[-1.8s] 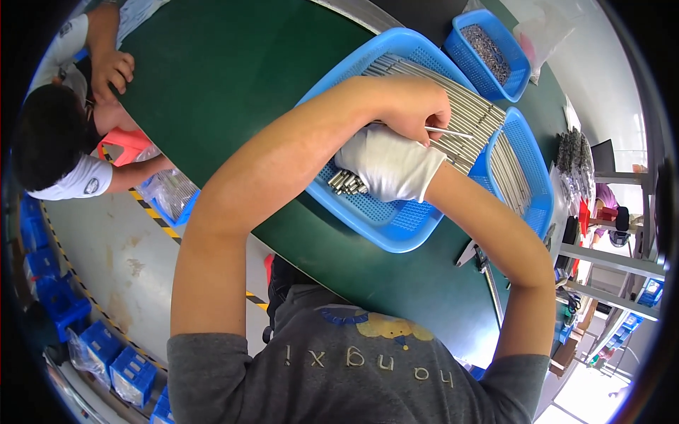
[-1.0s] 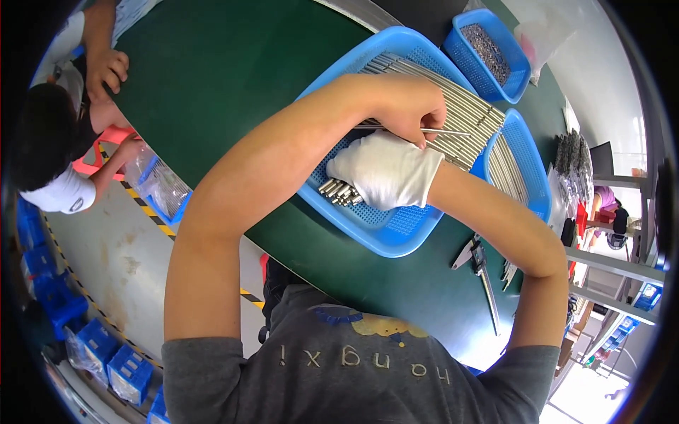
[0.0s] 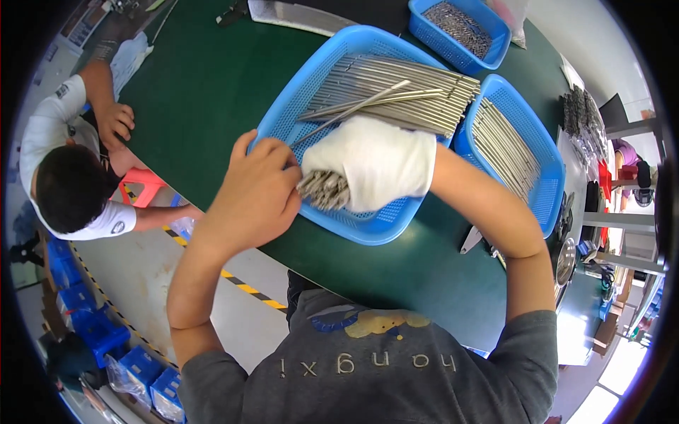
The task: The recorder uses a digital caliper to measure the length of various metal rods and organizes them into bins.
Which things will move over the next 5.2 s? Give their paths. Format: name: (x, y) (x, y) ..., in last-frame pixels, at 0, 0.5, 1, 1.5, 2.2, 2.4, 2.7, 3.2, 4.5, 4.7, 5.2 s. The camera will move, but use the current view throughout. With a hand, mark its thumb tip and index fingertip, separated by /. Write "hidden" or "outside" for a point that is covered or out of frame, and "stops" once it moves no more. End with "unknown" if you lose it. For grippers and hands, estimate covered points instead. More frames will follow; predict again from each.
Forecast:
bundle of metal rods: (327, 189) (452, 119) (427, 134) (461, 172) (492, 248) (493, 245) (491, 242) (470, 241) (458, 242) (456, 240) (463, 245)
few loose steel rods: (355, 109) (355, 109) (355, 109) (377, 87) (391, 81) (407, 73) (414, 119) hidden hidden hidden hidden
left hand: (290, 185)/(294, 176) (396, 171)/(410, 116) (407, 167)/(413, 130) (319, 99)/(318, 93) (348, 91)/(346, 79) (357, 82)/(355, 73) (369, 102)/(375, 92) (438, 270)/(489, 206) (484, 265)/(493, 254) (483, 264)/(493, 255) (490, 291)/(505, 258)
right hand: (339, 193)/(325, 179) (409, 129)/(418, 110) (398, 131)/(406, 112) (511, 152)/(524, 139) (461, 243)/(479, 233) (460, 244)/(480, 231) (459, 240)/(481, 230) (436, 244)/(463, 217) (405, 227)/(409, 208) (400, 227)/(403, 210) (400, 237)/(412, 214)

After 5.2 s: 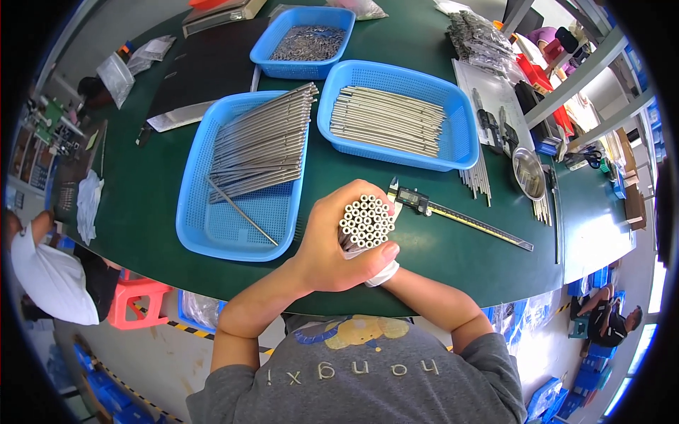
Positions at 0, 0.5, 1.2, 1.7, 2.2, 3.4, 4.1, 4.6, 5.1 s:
bundle of metal rods: (366, 223) (362, 222) (362, 219) (353, 221) (353, 221) (359, 226) (363, 230) (322, 223) (279, 206)
thin steel tube: hidden hidden hidden hidden hidden hidden (352, 233) (321, 233) (630, 136)
left hand: (389, 250)/(388, 211) (358, 227)/(384, 218) (347, 203)/(380, 213) (338, 206)/(359, 176) (335, 239)/(352, 226) (355, 265)/(349, 230) (336, 249)/(338, 231) (271, 265)/(236, 220) unknown
right hand: (325, 245)/(326, 221) (326, 237)/(324, 217) (325, 239)/(326, 218) (323, 238)/(325, 220) (319, 239)/(320, 220) (314, 245)/(321, 223) (318, 242)/(314, 230) (316, 244)/(307, 228) (293, 232)/(293, 223)

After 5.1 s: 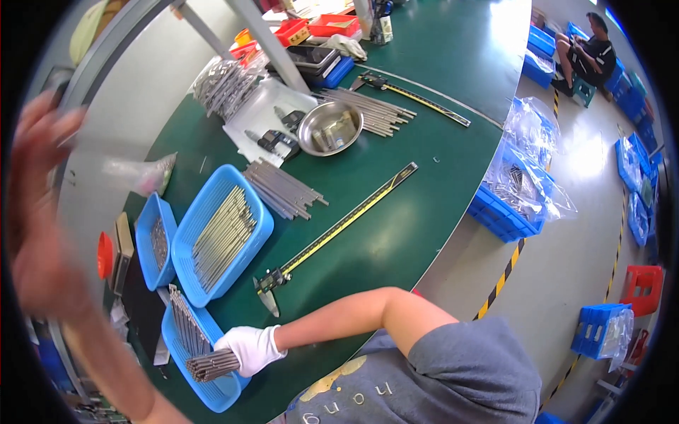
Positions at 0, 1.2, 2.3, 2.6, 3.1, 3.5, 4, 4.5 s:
bundle of metal rods: (214, 365) (193, 367) (234, 352) (239, 345) (250, 334) (251, 337) (251, 345) (251, 346)
thin steel tube: (106, 157) (372, 107) hidden hidden hidden hidden hidden hidden
left hand: (60, 152)/(61, 107) (405, 126)/(409, 119) (249, 350)/(218, 341) (239, 346)/(228, 347) (249, 343)/(234, 341) (233, 367)/(232, 348) (214, 365)/(227, 346) (202, 355)/(231, 350)
right hand: (237, 368)/(230, 365) (230, 369)/(214, 362) (248, 360)/(236, 349) (253, 356)/(242, 346) (259, 350)/(250, 343) (262, 346)/(254, 341) (267, 355)/(254, 348) (267, 354)/(255, 350)

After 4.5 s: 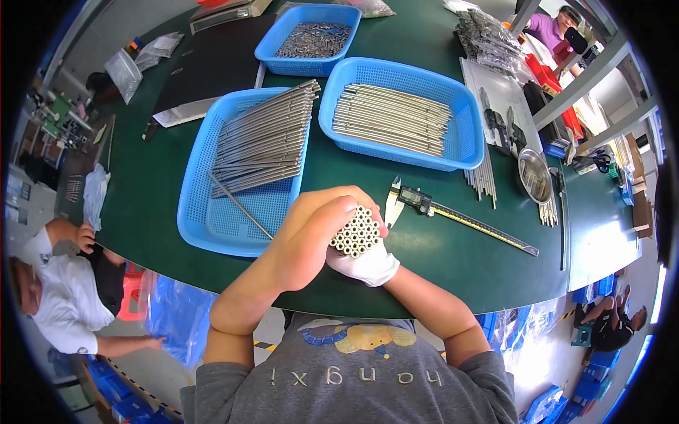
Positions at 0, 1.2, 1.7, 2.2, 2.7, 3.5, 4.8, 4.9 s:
bundle of metal rods: (355, 232) (349, 228) (370, 230) (394, 245) (383, 235) (335, 195) (262, 176) (262, 176)
single steel rod: (242, 208) (242, 208) (242, 208) (242, 208) (242, 208) (245, 208) (301, 157) (301, 157)
left hand: (345, 201)/(377, 229) (372, 251)/(382, 236) (384, 272)/(397, 230) (393, 267)/(392, 244) (386, 261)/(386, 241) (257, 196)/(255, 192) (261, 192)/(244, 195) (262, 196)/(243, 199)
right hand: (318, 240)/(313, 226) (317, 245)/(312, 229) (324, 240)/(322, 223) (336, 243)/(337, 228) (336, 245)/(340, 230) (331, 228)/(331, 214) (265, 150)/(267, 130) (295, 108)/(293, 89)

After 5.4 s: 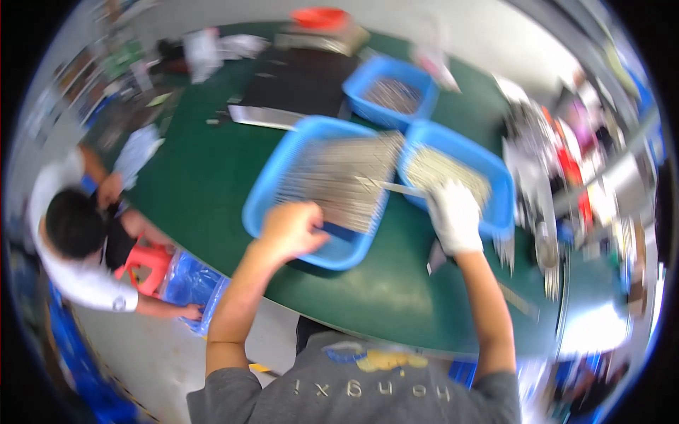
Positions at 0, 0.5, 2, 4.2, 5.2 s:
digital caliper: (499, 287) (499, 287) (499, 287) (487, 297) (481, 332)
single steel rod: (398, 188) (404, 190) (413, 277) stops
left hand: (327, 238)/(315, 228) (349, 208)/(336, 209) (405, 343)/(404, 332) (174, 382)/(136, 387) (433, 313)/(437, 318)
right hand: (434, 200)/(437, 197) (427, 215)/(424, 223) (414, 376)/(409, 355) (467, 287)/(485, 277) (454, 333)/(483, 343)

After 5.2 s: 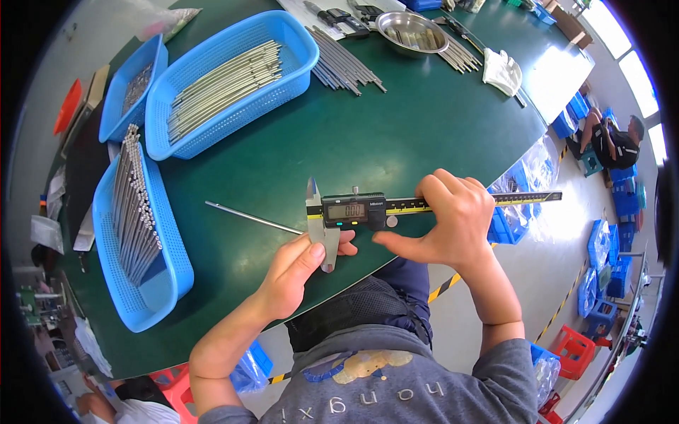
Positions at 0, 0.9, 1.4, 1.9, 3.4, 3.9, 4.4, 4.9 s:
digital caliper: (414, 205) (379, 203) (390, 196) (385, 188) (381, 209) (379, 216) (377, 211) (387, 195)
single steel rod: (260, 220) (260, 220) (260, 220) (330, 232) (335, 230) (332, 231) (331, 228) (342, 215)
left hand: (320, 244)/(347, 233) (292, 205)/(327, 235) (255, 215)/(275, 215) (339, 255)/(343, 247) (336, 236)/(344, 230) (325, 235)/(347, 219) (337, 238)/(354, 225) (366, 245)/(374, 235)
right hand: (385, 231)/(434, 211) (441, 223)/(440, 188) (469, 255)/(489, 243) (471, 252)/(475, 200) (445, 276)/(464, 259) (437, 277)/(458, 265) (441, 271)/(456, 252) (456, 268)/(467, 249)

